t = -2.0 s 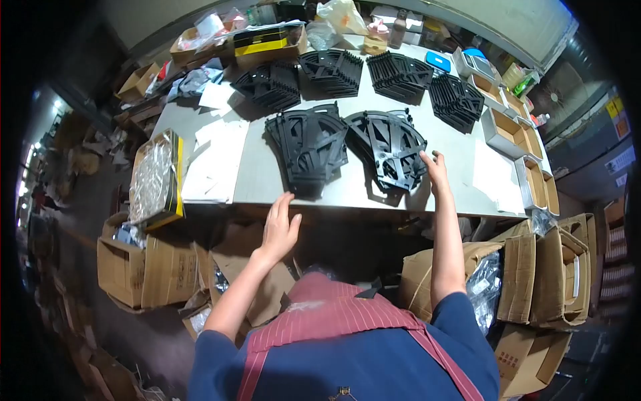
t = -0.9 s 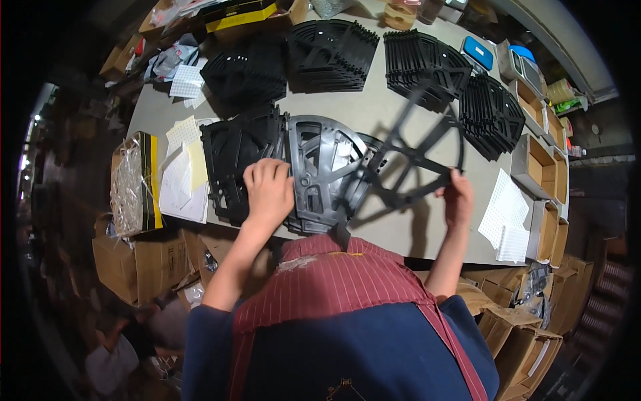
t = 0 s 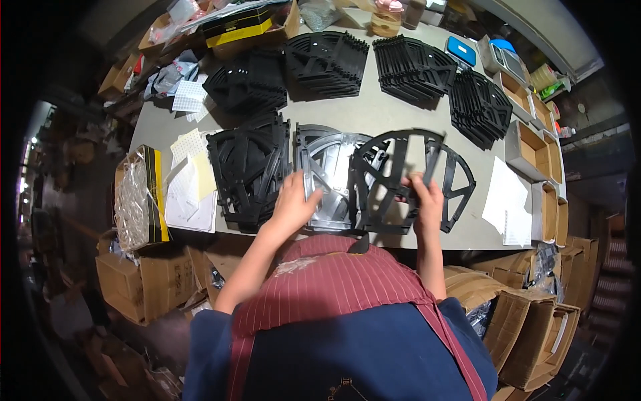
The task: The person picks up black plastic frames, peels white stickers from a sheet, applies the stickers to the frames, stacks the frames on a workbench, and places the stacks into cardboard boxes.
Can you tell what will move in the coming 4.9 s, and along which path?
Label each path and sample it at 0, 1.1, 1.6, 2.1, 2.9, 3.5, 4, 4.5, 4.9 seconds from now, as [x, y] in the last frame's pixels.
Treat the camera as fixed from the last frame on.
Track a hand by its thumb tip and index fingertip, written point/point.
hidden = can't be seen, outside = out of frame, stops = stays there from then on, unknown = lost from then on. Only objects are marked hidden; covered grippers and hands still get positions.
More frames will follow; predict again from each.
stack of black plastic frames: [327, 178] [273, 135] [242, 139] [247, 142] [268, 145] [305, 138] [278, 149] [298, 153] [319, 142]
black plastic frame: [395, 180] [375, 156] [345, 174] [347, 173] hidden hidden hidden hidden hidden
black plastic frame: hidden hidden hidden [324, 127] [355, 165] hidden hidden hidden hidden
black plastic frame: hidden hidden hidden hidden hidden hidden [356, 147] [461, 187] [452, 188]
left hand: [318, 192]/[303, 169] [276, 165]/[265, 151] [214, 177]/[222, 168] [222, 157]/[235, 148] [252, 158]/[257, 146] [265, 158]/[284, 173] [275, 155]/[297, 160] [262, 146]/[288, 146] [290, 152]/[315, 152]
right hand: [416, 177]/[410, 175] [402, 171]/[392, 166] [345, 152]/[352, 144] [365, 129]/[360, 138] [343, 145]/[348, 149] [283, 175]/[296, 159] [321, 173]/[333, 145] [438, 189]/[443, 181] [319, 183]/[331, 150]

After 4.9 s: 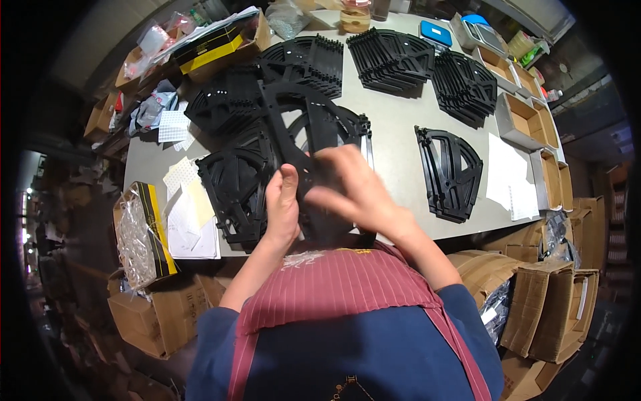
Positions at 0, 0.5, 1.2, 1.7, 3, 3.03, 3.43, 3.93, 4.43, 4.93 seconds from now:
stack of black plastic frames: [311, 150] [281, 169] [277, 165] [224, 157] [237, 173] [237, 174] [251, 178] [259, 180] [267, 179] [267, 163]
black plastic frame: hidden [347, 110] [451, 175] stops
black plastic frame: hidden hidden hidden hidden [330, 164] [330, 163] [337, 165] [341, 168] [349, 166] [349, 166]
left hand: [281, 167]/[308, 161] [238, 163]/[272, 167] [244, 169]/[265, 154] [205, 170]/[221, 155] [193, 185]/[214, 190] [194, 185]/[214, 190] [210, 180]/[230, 176] [216, 178]/[239, 179] [226, 181]/[249, 179] [243, 174]/[255, 161]
right hand: [316, 194]/[323, 157] [390, 122]/[385, 109] [338, 156]/[352, 140] [350, 146]/[349, 146] [360, 160]/[362, 169] [361, 159]/[363, 167] [367, 160]/[375, 162] [370, 161]/[375, 164] [321, 164]/[333, 176] [355, 134]/[358, 111]

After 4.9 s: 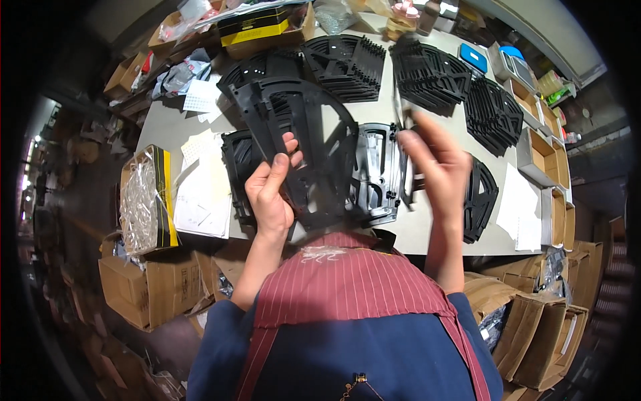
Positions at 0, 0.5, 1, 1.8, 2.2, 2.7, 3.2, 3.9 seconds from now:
stack of black plastic frames: [306, 150] [344, 138] hidden hidden hidden hidden hidden hidden
stack of black plastic frames: [240, 170] [240, 170] [240, 170] [240, 170] [240, 170] [240, 170] [240, 170] [269, 176]
black plastic frame: [406, 125] [482, 195] hidden hidden hidden hidden hidden hidden
black plastic frame: hidden hidden [481, 169] [477, 196] stops
black plastic frame: hidden hidden [341, 136] [361, 156] [347, 138] [361, 159] [354, 166] [354, 167]
left hand: [279, 156]/[292, 146] [327, 162]/[344, 155] [305, 139]/[321, 130] [311, 149]/[325, 140] [300, 145]/[312, 134] [326, 147]/[343, 141] [297, 151]/[298, 140] [250, 180]/[234, 180]
right hand: [403, 139]/[406, 118] [332, 197]/[349, 153] [478, 175]/[481, 150] [397, 159]/[386, 154] [405, 157]/[382, 147] [351, 200]/[351, 185] [375, 189]/[385, 177] [364, 184]/[372, 178]

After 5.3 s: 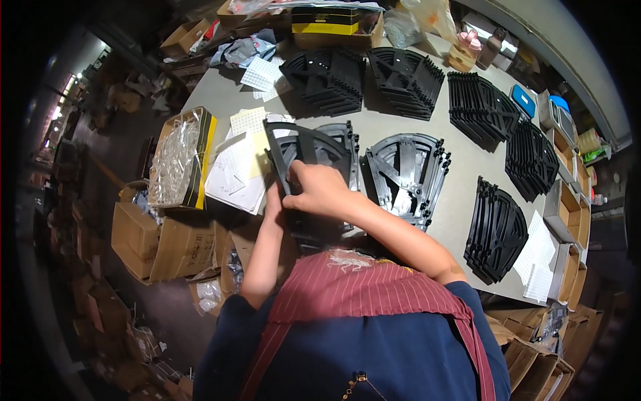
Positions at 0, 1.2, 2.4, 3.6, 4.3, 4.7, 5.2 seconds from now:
stack of black plastic frames: [316, 175] [330, 143] [335, 160] [310, 139] [265, 157] [321, 169] [344, 158]
black plastic frame: hidden hidden hidden [369, 167] [351, 172] hidden hidden
left hand: [275, 170]/[297, 171] [268, 152]/[283, 143] [296, 151]/[315, 144] [235, 134]/[250, 129] [199, 158]/[220, 146] [258, 144]/[291, 155] [282, 136]/[315, 151]
right hand: [289, 204]/[300, 177] [439, 198]/[451, 190] [370, 147]/[374, 130] [412, 164]/[405, 156] [380, 173]/[391, 164] [385, 148]/[393, 153] [322, 187]/[338, 166]

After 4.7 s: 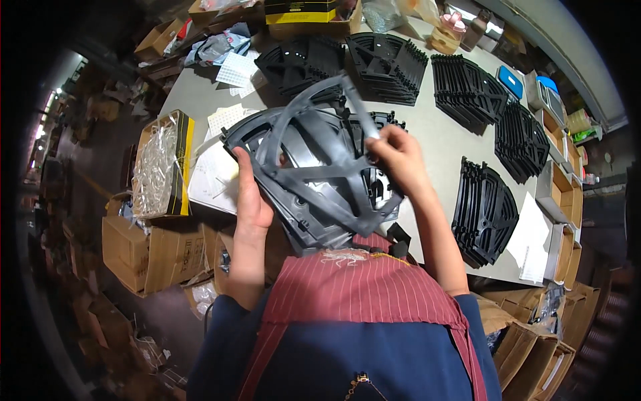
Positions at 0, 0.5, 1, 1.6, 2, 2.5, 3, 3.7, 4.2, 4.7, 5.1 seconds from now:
stack of black plastic frames: [301, 180] [316, 161] [320, 162] [362, 172] [335, 160] [333, 151] [214, 137] hidden hidden hidden hidden
black plastic frame: hidden hidden [470, 160] [505, 217] [505, 217] hidden hidden hidden hidden hidden hidden
black plastic frame: hidden hidden hidden hidden [392, 108] [498, 216] [498, 216] [498, 216] hidden hidden hidden
black plastic frame: hidden hidden hidden hidden hidden [349, 146] [340, 159] [351, 161] hidden hidden hidden
black plastic frame: hidden hidden hidden hidden hidden hidden hidden [428, 103] [505, 222] [505, 222] hidden
black plastic frame: hidden hidden hidden hidden hidden hidden hidden [259, 145] [331, 136] [322, 148] [336, 160]
black plastic frame: hidden hidden hidden hidden hidden hidden hidden hidden hidden [534, 223] [500, 221]
left hand: [235, 149]/[271, 155] [260, 138]/[296, 149] [264, 129]/[288, 135] [337, 134]/[353, 140] [299, 129]/[318, 127] [289, 141]/[308, 126] [182, 145]/[190, 137] [226, 137]/[246, 127] [321, 131]/[336, 120] [363, 129]/[351, 128] [380, 142]/[365, 138]
right hand: [370, 141]/[378, 145] [306, 189]/[321, 165] [443, 164]/[456, 154] [443, 178]/[447, 167] [422, 150]/[426, 127] [400, 144]/[411, 132] [374, 157]/[381, 156] [424, 118]/[421, 106] [342, 176]/[348, 142] [504, 201]/[511, 203] [480, 206]/[489, 208]

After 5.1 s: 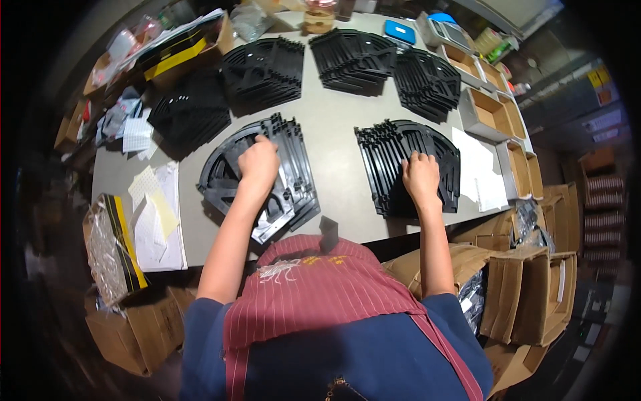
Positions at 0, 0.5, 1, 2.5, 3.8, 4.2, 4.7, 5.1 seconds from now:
black plastic frame: [245, 180] [254, 187] [220, 180] stops
black plastic frame: [429, 168] [412, 165] stops
white sticker sheet: [150, 226] [150, 226] [150, 226] [219, 222] [219, 232] [206, 239] [189, 242] [204, 241]
left hand: [278, 146]/[264, 148] [237, 166]/[229, 162] [170, 246]/[159, 244] [172, 262]/[158, 236] [168, 219]/[171, 216] [171, 216]/[171, 212] [154, 217]/[159, 213] [166, 226]/[171, 223]
right hand: [404, 162]/[415, 160] [295, 178]/[313, 153] [264, 180]/[281, 151] [209, 238]/[191, 217] [198, 210]/[205, 204] [201, 204]/[202, 195] [201, 204]/[197, 198] [230, 148]/[235, 150]

